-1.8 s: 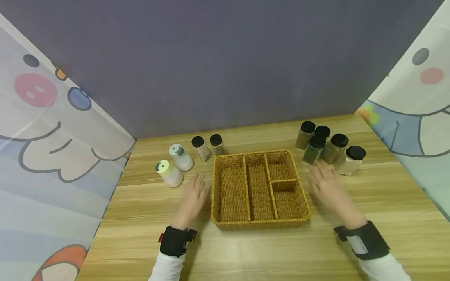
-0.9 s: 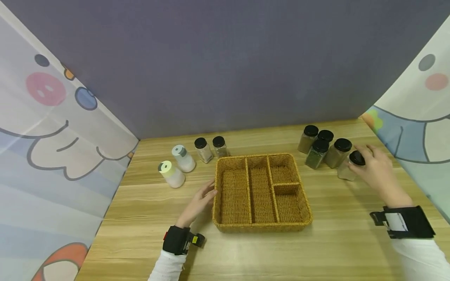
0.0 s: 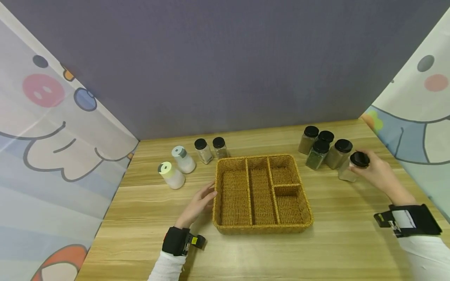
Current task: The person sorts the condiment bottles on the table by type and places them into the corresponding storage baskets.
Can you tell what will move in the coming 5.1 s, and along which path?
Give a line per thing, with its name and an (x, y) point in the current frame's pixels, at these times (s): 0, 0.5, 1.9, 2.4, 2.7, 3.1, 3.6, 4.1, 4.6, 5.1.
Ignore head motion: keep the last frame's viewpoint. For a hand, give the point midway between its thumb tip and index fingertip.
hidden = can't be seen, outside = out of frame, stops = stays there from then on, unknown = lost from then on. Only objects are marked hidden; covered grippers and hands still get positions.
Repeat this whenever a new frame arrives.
black-lidded jar of pale pink seasoning: (354, 167) (353, 167) (318, 151) (305, 150) (294, 151) (288, 155) (285, 157) (284, 159) (282, 163) (281, 164)
right hand: (362, 160) (361, 161) (323, 145) (308, 142) (295, 145) (289, 149) (285, 152) (284, 155) (282, 158) (281, 160)

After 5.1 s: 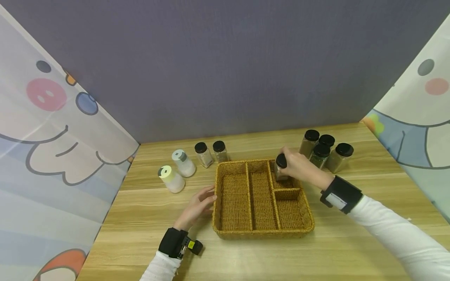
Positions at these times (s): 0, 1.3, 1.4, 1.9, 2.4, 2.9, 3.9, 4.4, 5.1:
black-lidded jar of green herbs: (319, 156) (319, 156) (319, 156) (319, 156) (319, 156) (319, 156) (315, 162) stops
right hand: (281, 164) (280, 166) (280, 166) (280, 165) (285, 156) (306, 147) (320, 151) (319, 154) (317, 155)

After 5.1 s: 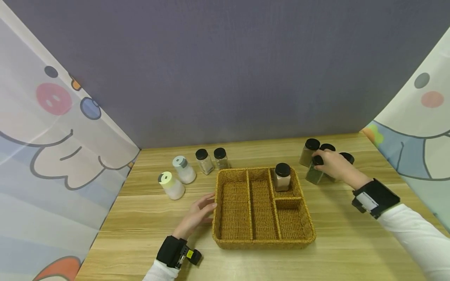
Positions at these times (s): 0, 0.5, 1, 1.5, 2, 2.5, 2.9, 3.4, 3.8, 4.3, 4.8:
black-lidded jar of green herbs: (315, 170) (315, 164) (315, 161) (312, 163) (309, 168) (306, 175) (302, 184) (299, 196) (298, 200) (296, 204) (295, 208)
right hand: (318, 163) (317, 155) (317, 153) (314, 156) (310, 163) (306, 172) (303, 181) (300, 194) (299, 199) (296, 203) (294, 206)

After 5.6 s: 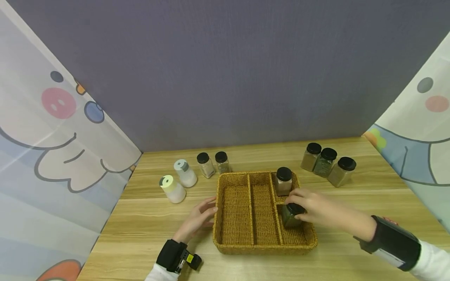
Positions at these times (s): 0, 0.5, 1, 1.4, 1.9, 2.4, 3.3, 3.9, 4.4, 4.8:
right hand: (293, 216) (292, 218) (290, 219) (290, 219) (289, 219) (285, 218) (323, 170) (343, 160) unknown

